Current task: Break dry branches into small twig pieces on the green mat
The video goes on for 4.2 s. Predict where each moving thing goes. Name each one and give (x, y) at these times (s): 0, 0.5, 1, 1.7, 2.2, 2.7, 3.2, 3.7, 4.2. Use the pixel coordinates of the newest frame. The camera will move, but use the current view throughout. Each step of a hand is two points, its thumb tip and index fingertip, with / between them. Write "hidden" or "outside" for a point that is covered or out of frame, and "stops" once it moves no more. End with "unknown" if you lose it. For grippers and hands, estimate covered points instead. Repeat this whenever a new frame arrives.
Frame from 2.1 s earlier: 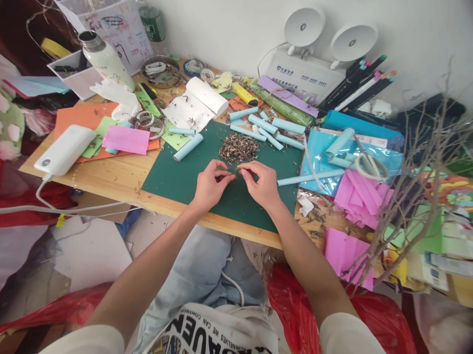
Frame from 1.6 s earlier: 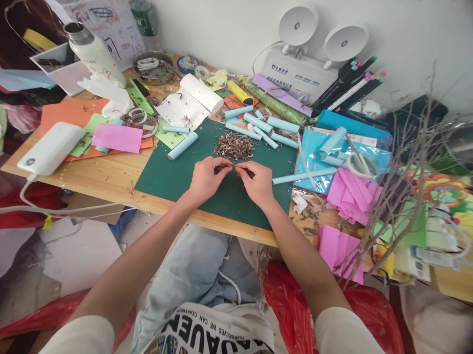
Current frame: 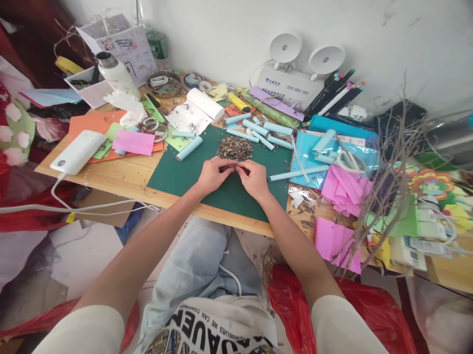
small dry twig: (236, 165) (234, 166) (234, 165) (235, 165) (235, 166) (237, 166) (235, 168) (234, 175) (233, 174)
left hand: (232, 170)/(237, 164) (232, 166)/(233, 168) (232, 166)/(234, 167) (233, 168)/(234, 166) (233, 167)/(234, 165) (233, 168)/(233, 166) (229, 168)/(236, 168) (225, 179)/(229, 170) (232, 176)/(233, 175)
right hand: (238, 167)/(233, 169) (237, 168)/(234, 170) (237, 168)/(234, 168) (238, 167)/(234, 170) (237, 168)/(234, 168) (242, 165)/(238, 167) (243, 171)/(235, 171) (235, 178)/(232, 169) (236, 171)/(234, 175)

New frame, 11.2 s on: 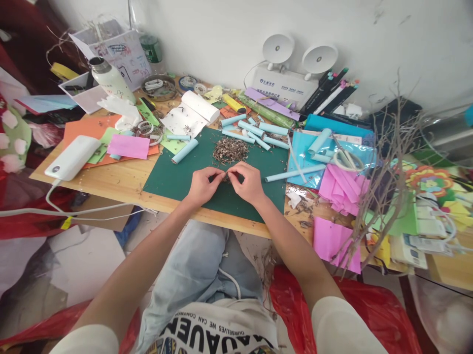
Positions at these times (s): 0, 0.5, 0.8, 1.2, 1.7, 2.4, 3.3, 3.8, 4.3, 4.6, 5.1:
left hand: (225, 174)/(226, 177) (223, 175)/(223, 179) (227, 179)/(227, 181) (224, 180)/(226, 182) (225, 178)/(227, 180) (225, 173)/(228, 174) (223, 176)/(225, 178) (222, 178)/(224, 180) (213, 176)/(217, 173) (215, 179)/(217, 177) (217, 177)/(221, 173)
right hand: (230, 172)/(228, 176) (228, 173)/(227, 179) (233, 174)/(229, 177) (231, 182)/(228, 180) (230, 176)/(227, 180) (229, 174)/(226, 173) (237, 169)/(232, 172) (229, 176)/(228, 179) (238, 175)/(228, 181) (231, 178)/(226, 178) (231, 176)/(225, 177)

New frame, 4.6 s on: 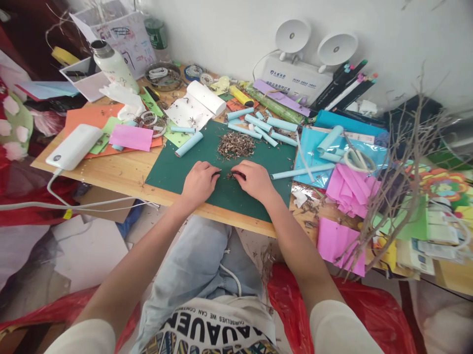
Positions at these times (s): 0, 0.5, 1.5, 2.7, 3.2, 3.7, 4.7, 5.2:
short brown twig piece: hidden hidden (230, 147) (228, 161) (238, 160) (237, 163) (234, 166) (232, 169)
left hand: (218, 175)/(221, 173) (221, 172)/(225, 169) (228, 149)/(230, 145) (226, 162)/(228, 162) (233, 160)/(236, 162) (232, 163)/(240, 164) (232, 168)/(233, 166) (228, 171)/(228, 171)
right hand: (235, 174)/(230, 174) (236, 172)/(230, 173) (235, 169)/(233, 174) (240, 177)/(242, 177) (245, 163)/(240, 165) (241, 165)/(236, 168) (235, 167)/(234, 171) (238, 168)/(235, 173)

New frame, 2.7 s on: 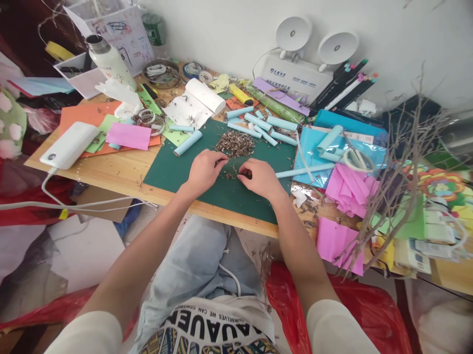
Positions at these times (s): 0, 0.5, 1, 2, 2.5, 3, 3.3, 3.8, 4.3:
short brown twig piece: (228, 160) (238, 159) (237, 162) (233, 165) stops
left hand: (226, 162)/(228, 161) (233, 160)/(236, 161) (232, 162)/(239, 163) (232, 167)/(232, 165) (228, 171)/(227, 170) stops
right hand: (239, 176)/(241, 177) (245, 162)/(240, 165) (241, 164)/(236, 167) (235, 167)/(234, 171) stops

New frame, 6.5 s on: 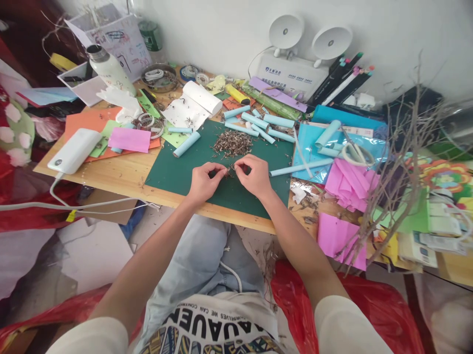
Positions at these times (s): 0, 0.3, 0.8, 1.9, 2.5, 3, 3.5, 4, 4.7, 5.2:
right hand: (238, 166)/(235, 170) (232, 170)/(228, 169) (235, 166)/(232, 170) (232, 169)/(228, 171) (230, 168)/(225, 170) (232, 169)/(229, 172) stops

